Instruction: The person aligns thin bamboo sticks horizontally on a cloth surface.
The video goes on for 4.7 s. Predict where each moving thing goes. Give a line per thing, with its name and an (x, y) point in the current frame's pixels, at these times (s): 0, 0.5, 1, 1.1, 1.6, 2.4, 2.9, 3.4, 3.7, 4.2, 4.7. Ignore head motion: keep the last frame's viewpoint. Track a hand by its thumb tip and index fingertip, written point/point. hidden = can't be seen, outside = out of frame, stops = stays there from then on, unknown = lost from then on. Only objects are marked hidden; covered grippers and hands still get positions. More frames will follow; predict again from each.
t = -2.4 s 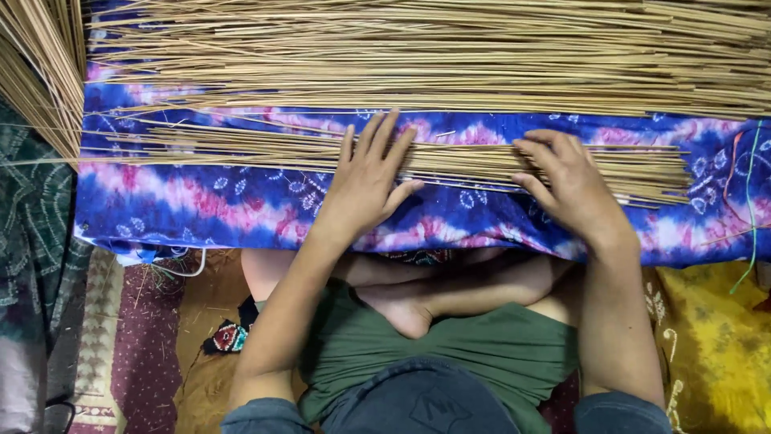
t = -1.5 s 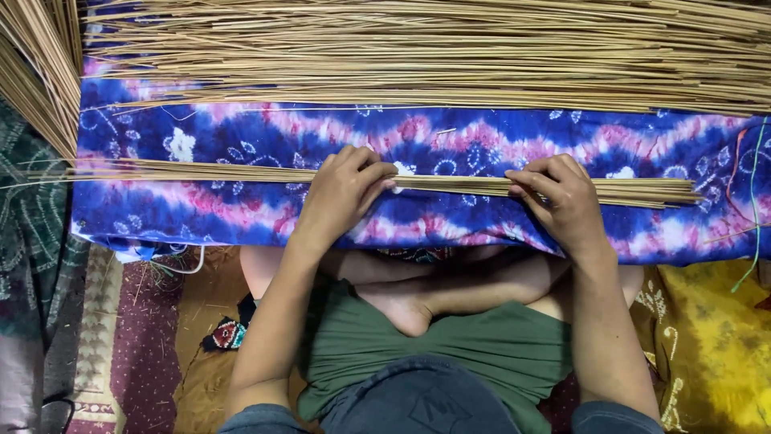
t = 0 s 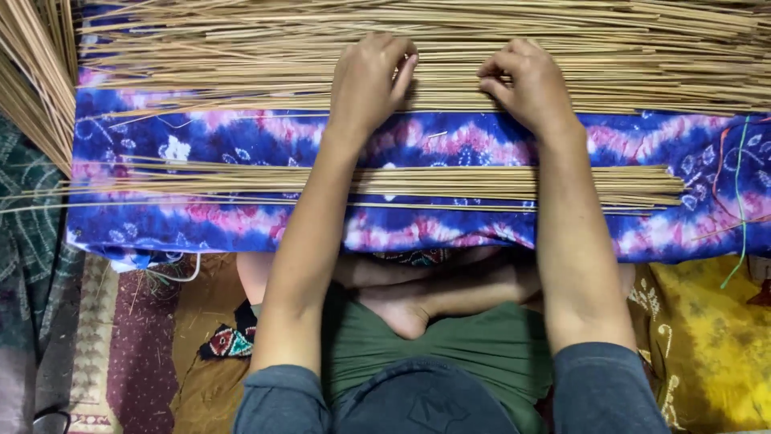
thin bamboo stick: hidden (430, 64) (426, 65) (424, 60) (428, 70) (417, 85) (410, 89) (405, 94) (405, 91) (401, 90) (399, 87)
left hand: (409, 58)/(407, 56) (409, 71)/(417, 53) (383, 76)/(394, 60) (381, 58)/(370, 55) (400, 67)/(393, 60) (419, 83)/(417, 82) (425, 87)/(419, 84) (422, 90)/(416, 87) (423, 87)/(414, 86) (428, 89)/(421, 86) (418, 81)/(406, 84)
right hand: (484, 84)/(485, 72) (479, 65)/(484, 68) (475, 59)/(478, 64) (490, 53)/(493, 54) (476, 61)/(477, 70) (460, 77)/(468, 82) (453, 88)/(456, 88) (446, 90)/(451, 89) (448, 83)/(450, 88) (443, 89)/(445, 87) (450, 82)/(457, 82)

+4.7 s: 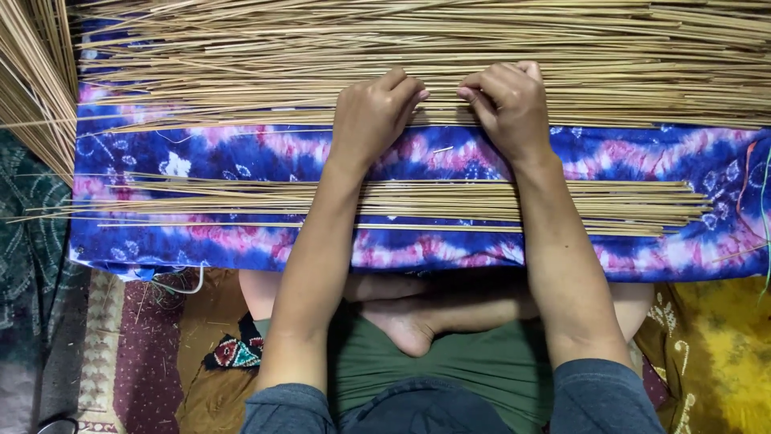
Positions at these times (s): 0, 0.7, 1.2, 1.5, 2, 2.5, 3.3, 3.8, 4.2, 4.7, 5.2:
thin bamboo stick: (404, 94) (406, 93) (407, 91) (409, 94) (416, 95) (419, 91) (424, 94) (428, 87) stops
right hand: (455, 89)/(462, 90) (465, 86)/(469, 87) (461, 86)/(464, 87) (454, 88)/(458, 89) (455, 90)/(458, 87) (462, 85)/(465, 86) (454, 90)/(455, 89) (472, 79)/(478, 78) (469, 86)/(472, 84) (481, 77)/(483, 75) (467, 83)/(472, 85)

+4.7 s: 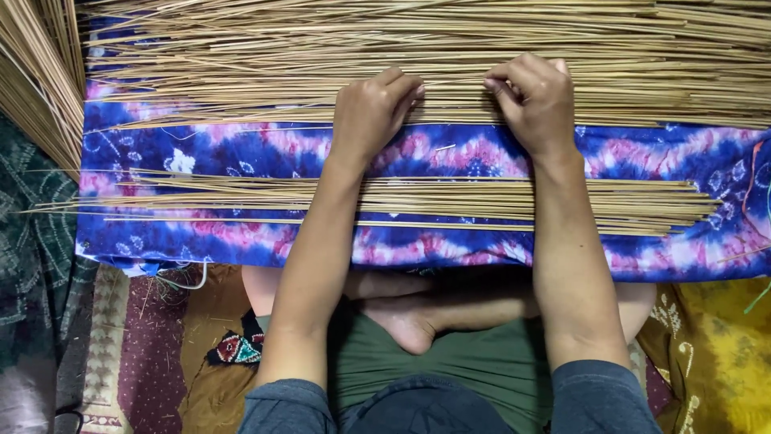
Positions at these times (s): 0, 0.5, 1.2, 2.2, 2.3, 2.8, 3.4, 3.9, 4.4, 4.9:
thin bamboo stick: (434, 87) (436, 90) (438, 94) (442, 96) (442, 95) (440, 90) (441, 100) stops
left hand: (415, 88)/(417, 80) (429, 89)/(426, 87) (425, 95)/(425, 91) (434, 97)/(432, 92) (430, 97)/(429, 91) (422, 88)/(421, 86) (428, 102)/(432, 99) (426, 99)/(427, 99) (425, 97)/(425, 98) (442, 105)/(441, 89)
right hand: (485, 79)/(487, 77) (471, 85)/(476, 87) (472, 89)/(473, 92) (458, 93)/(466, 94) (461, 91)/(468, 91) (470, 89)/(477, 88) (446, 103)/(452, 99) (451, 95)/(458, 94) (460, 91)/(464, 91) (449, 98)/(453, 96)

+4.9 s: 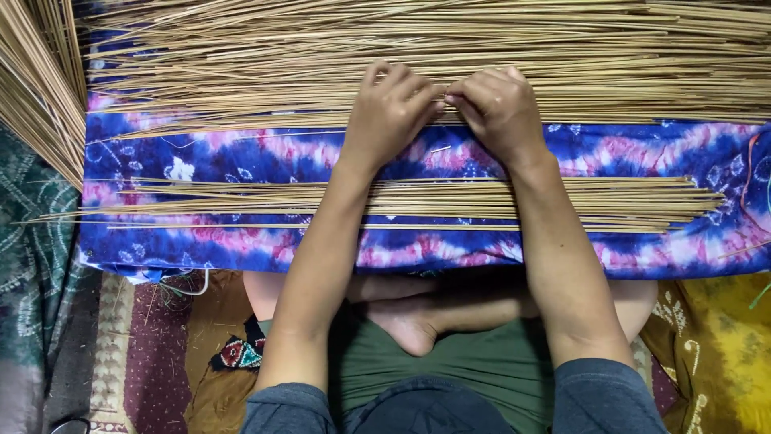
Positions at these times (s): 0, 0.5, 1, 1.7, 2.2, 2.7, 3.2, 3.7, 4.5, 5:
thin bamboo stick: (441, 98) (442, 92) (445, 85) (444, 103) (446, 103) (443, 106) (443, 104) (440, 117) (432, 118) (424, 117)
left hand: (442, 102)/(441, 85) (426, 95)/(431, 86) (409, 91)/(417, 80) (433, 108)/(437, 107) (420, 109)/(429, 106) (415, 111)/(419, 108) (421, 113)/(424, 112) (436, 123)/(437, 121) (424, 125)/(427, 123) (422, 121)/(425, 121)
right hand: (449, 95)/(454, 93) (457, 88)/(462, 88) (479, 81)/(480, 84) (459, 105)/(458, 105) (474, 106)/(474, 106) (478, 105)/(477, 104) (471, 109)/(469, 108) (455, 119)/(453, 120) (450, 122)/(449, 123) (460, 119)/(458, 117)

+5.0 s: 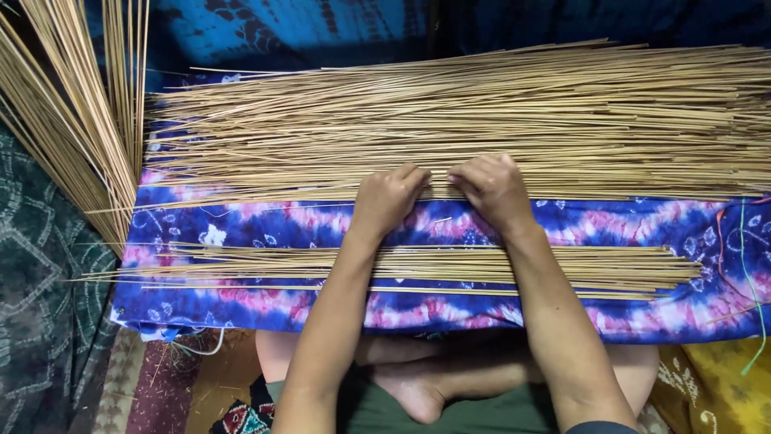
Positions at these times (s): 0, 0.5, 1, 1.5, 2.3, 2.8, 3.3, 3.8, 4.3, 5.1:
thin bamboo stick: (422, 178) (416, 173) (399, 173) (393, 180) (395, 177) (397, 175) (400, 202) (406, 231) hidden hidden
left hand: (420, 182)/(423, 182) (413, 177)/(416, 175) (419, 175)/(422, 174) (427, 180)/(427, 179) (422, 176)/(424, 175) (422, 179)/(426, 176) (376, 208)/(375, 202) (352, 237)/(350, 232) (423, 154)/(421, 149) (417, 165)/(424, 161)
right hand: (453, 179)/(452, 178) (470, 169)/(468, 169) (459, 171)/(457, 171) (443, 177)/(441, 176) (455, 173)/(455, 169) (465, 173)/(462, 173) (544, 204)/(536, 194) (564, 224)/(566, 215) (477, 152)/(482, 150) (458, 159)/(458, 161)

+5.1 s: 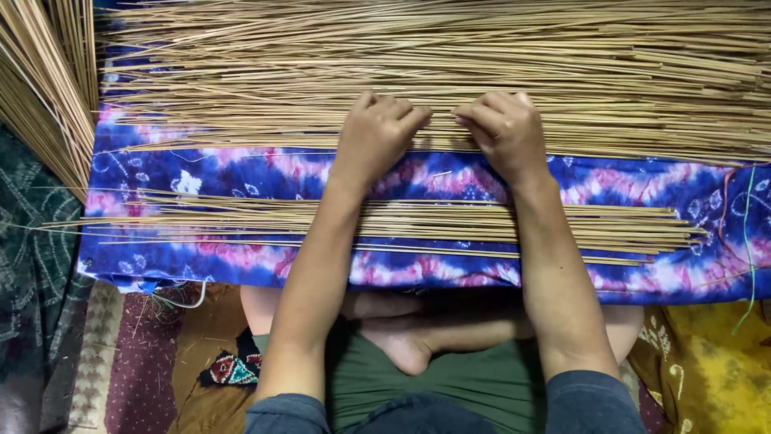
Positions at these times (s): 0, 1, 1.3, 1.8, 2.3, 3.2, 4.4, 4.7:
right hand: (460, 117)/(461, 119) (460, 120)/(460, 121) (461, 120)/(461, 120) (480, 106)/(480, 105) (470, 114)/(468, 114) (458, 120)/(456, 118) (463, 116)/(466, 116) (468, 115)/(468, 113)

